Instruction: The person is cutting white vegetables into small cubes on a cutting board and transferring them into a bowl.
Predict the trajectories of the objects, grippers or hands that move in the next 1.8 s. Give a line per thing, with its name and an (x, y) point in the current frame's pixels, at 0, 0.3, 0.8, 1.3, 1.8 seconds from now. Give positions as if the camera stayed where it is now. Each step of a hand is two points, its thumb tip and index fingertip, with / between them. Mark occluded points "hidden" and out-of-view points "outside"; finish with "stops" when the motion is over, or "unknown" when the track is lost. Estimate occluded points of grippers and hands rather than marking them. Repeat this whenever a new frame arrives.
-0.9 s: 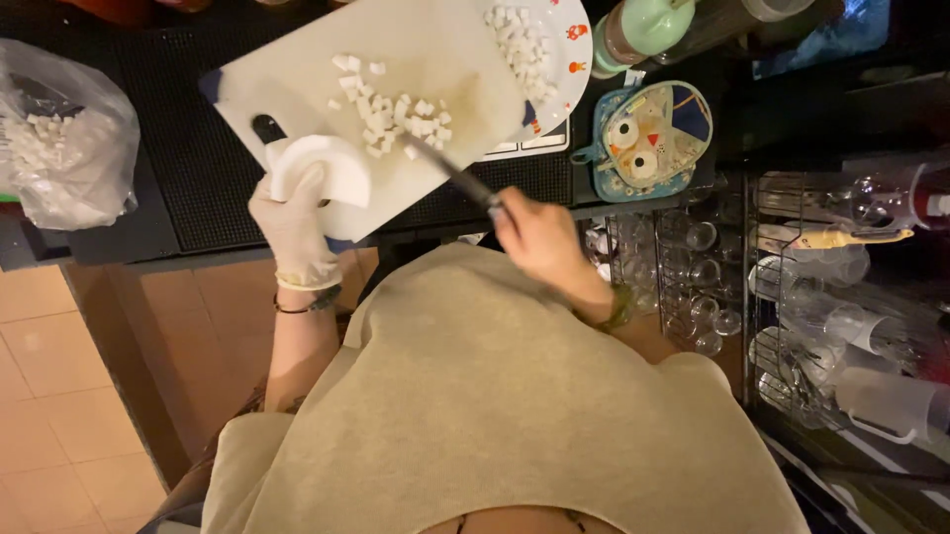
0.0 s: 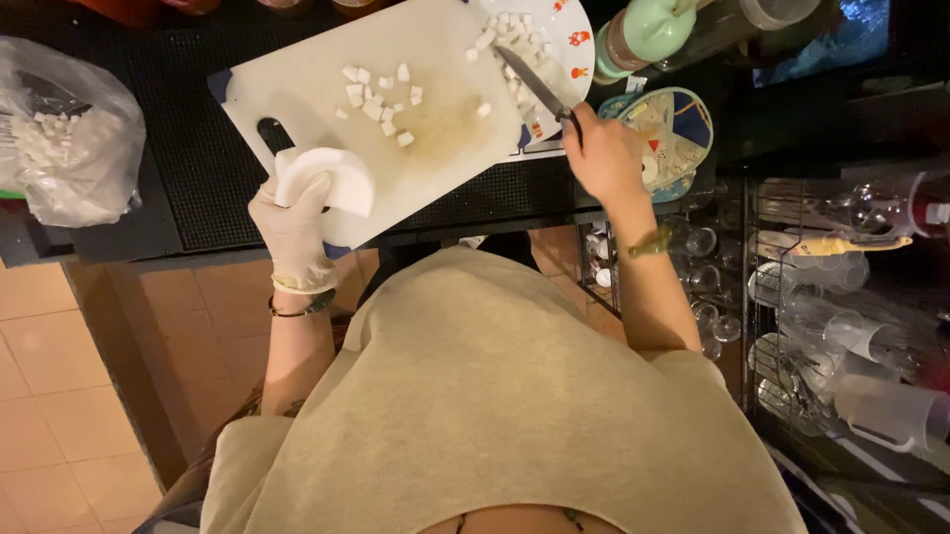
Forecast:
white cutting board with blue corners: (374, 116) (379, 110) (376, 116) (380, 123) (384, 135)
black-handled knife: (543, 93) (409, 136) (425, 122) (519, 91) (514, 95)
large curved white vegetable slice: (331, 172) (336, 171) (336, 178) (338, 179) (344, 186)
pile of white vegetable cubes: (380, 101) (388, 89) (407, 78) (526, 66) (535, 65)
left hand: (324, 177)/(320, 161) (333, 178)/(324, 162) (333, 184)/(326, 165) (333, 185)/(326, 164) (341, 193)/(335, 169)
right hand: (566, 122)/(572, 116) (450, 178)/(461, 174) (450, 162)/(462, 162) (535, 126)/(546, 132) (524, 134)/(532, 137)

